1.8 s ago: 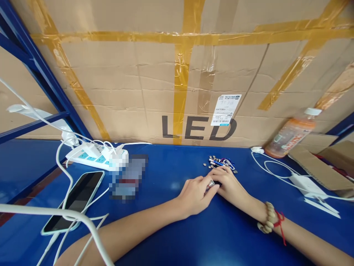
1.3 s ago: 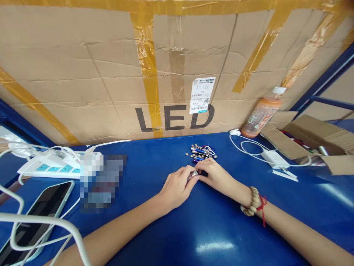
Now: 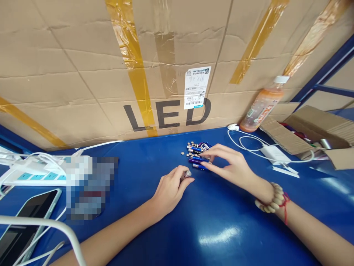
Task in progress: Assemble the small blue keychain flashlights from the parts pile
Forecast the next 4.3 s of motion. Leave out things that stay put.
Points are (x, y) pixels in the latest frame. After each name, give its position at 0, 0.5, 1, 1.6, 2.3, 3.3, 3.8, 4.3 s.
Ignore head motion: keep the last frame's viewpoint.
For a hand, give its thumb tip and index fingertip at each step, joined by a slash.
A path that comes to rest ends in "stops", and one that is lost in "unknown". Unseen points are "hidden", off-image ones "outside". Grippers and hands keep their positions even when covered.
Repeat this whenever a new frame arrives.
right hand: (203, 164)/(200, 157) (211, 165)/(210, 162) (206, 168)/(202, 165) (200, 177)/(196, 172) (206, 159)/(200, 153) (188, 175)/(186, 171) (190, 176)/(190, 175) (194, 175)/(193, 174)

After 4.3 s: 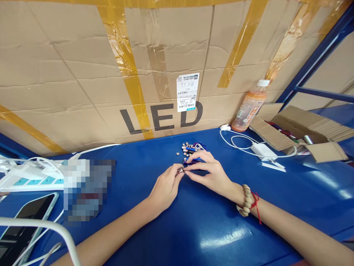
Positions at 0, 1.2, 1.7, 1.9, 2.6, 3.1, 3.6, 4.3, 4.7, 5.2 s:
small metallic flashlight body: (180, 171) (181, 172) (182, 172) (183, 172) (185, 179) (184, 178) (184, 175) (184, 175) (185, 180) (184, 180)
small flashlight end cap: hidden (199, 149) (186, 169) (188, 171) (190, 179) (189, 178) (188, 175) (187, 174) (190, 180) (188, 179)
left hand: (181, 171)/(183, 171) (180, 175)/(182, 172) (181, 173)/(184, 173) (182, 173)/(186, 172) (183, 179)/(181, 183) (184, 179)/(181, 184) (185, 177)/(185, 176) (183, 175)/(188, 175) (185, 181)/(183, 185) (185, 179)/(182, 184)
right hand: (187, 172)/(185, 171) (202, 152)/(199, 149) (188, 170)/(187, 168) (188, 174)/(188, 172) (191, 178)/(190, 183) (187, 179)/(191, 181) (187, 177)/(190, 177) (191, 176)/(187, 174) (193, 179)/(193, 184) (187, 181)/(195, 182)

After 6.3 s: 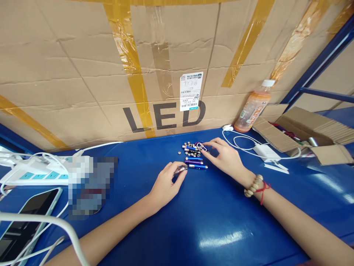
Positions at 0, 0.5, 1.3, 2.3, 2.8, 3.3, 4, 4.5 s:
small metallic flashlight body: (181, 168) (182, 175) (177, 175) (174, 171) (179, 170) (180, 171) (174, 164) (148, 158)
small flashlight end cap: (186, 167) (188, 174) (181, 172) hidden hidden hidden hidden hidden
silver carabiner keychain clip: (201, 146) (201, 147) (199, 150) (185, 176) (188, 165) (185, 167) (183, 165) (158, 157)
left hand: (185, 170)/(187, 168) (182, 176)/(184, 174) (185, 174)/(178, 177) (182, 168)/(174, 177) (183, 171)/(182, 173) (184, 173)/(184, 174) (177, 165)/(178, 164) (147, 156)/(149, 158)
right hand: (203, 150)/(203, 145) (203, 151)/(202, 148) (202, 153)/(202, 154) (185, 177)/(182, 175) (193, 167)/(184, 160) (190, 171)/(183, 163) (190, 170)/(182, 157) (188, 174)/(181, 161)

